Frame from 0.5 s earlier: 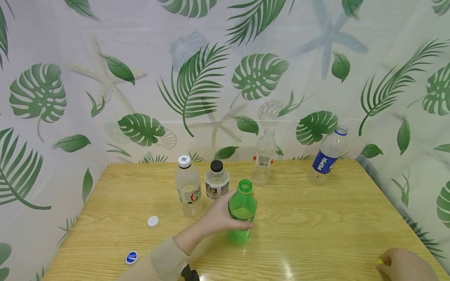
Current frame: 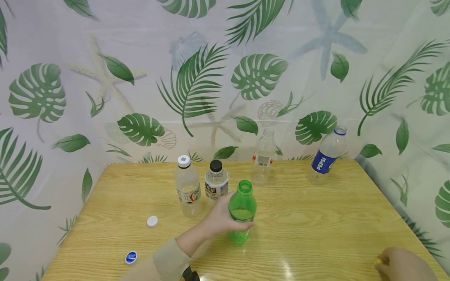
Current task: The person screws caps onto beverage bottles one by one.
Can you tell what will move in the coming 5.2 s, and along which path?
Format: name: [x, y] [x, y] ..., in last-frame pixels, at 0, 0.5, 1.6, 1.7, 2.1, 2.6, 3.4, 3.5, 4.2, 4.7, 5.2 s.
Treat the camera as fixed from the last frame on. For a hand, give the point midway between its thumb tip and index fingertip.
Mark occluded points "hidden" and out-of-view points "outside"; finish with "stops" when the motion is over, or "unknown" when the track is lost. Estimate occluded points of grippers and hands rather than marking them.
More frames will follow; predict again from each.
yellow bottle cap: hidden [368, 247] [333, 197] [329, 194] [308, 179] [282, 167] [259, 175] [255, 177] [245, 187] stops

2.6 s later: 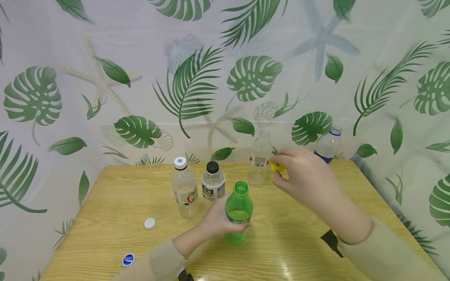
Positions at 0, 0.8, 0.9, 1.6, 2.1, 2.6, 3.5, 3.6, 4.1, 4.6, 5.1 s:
yellow bottle cap: [278, 167] [255, 175] [251, 178] [242, 188] stops
right hand: [277, 166] [257, 171] [255, 173] [247, 183] [244, 184] [243, 185] [243, 180] [243, 181] [240, 182] [243, 180] [246, 183]

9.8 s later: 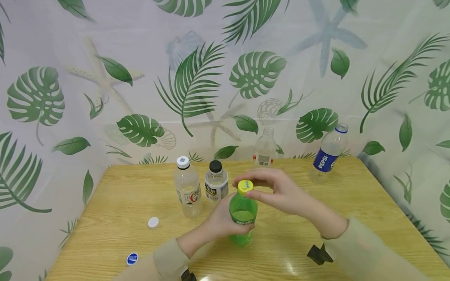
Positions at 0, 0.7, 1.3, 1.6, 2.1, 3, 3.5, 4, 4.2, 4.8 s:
green Sprite bottle: [243, 215] [243, 215] [243, 215] [243, 215] [243, 215] [243, 216] [243, 216] [247, 202] [249, 195] [249, 185]
yellow bottle cap: [245, 187] [246, 186] [246, 187] [245, 188] [246, 188] [246, 188] [246, 187] [252, 175] [255, 167] [253, 157]
left hand: [258, 206] [257, 206] [259, 208] [259, 207] [258, 206] [253, 206] [248, 207] [249, 196] [251, 189] [250, 184]
right hand: [246, 184] [246, 184] [245, 194] [247, 197] [250, 202] [250, 203] [250, 203] [255, 190] [257, 184] [257, 176]

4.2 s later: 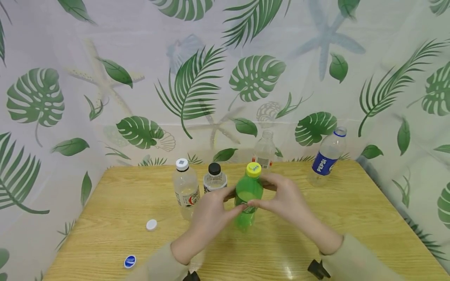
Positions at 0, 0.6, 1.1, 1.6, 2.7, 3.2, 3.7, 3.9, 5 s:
green Sprite bottle: [248, 197] [248, 188] [246, 188] [245, 188] [245, 187] [245, 188] [245, 188] [244, 188] [245, 191]
yellow bottle cap: [254, 169] [252, 160] [249, 160] stops
left hand: [250, 192] [249, 187] [250, 190] [249, 191] [248, 190] [248, 190] [248, 189] [248, 191] [208, 190]
right hand: [256, 187] [256, 178] [254, 177] [253, 176] [252, 175] [252, 175] [253, 171] [255, 168] [282, 138]

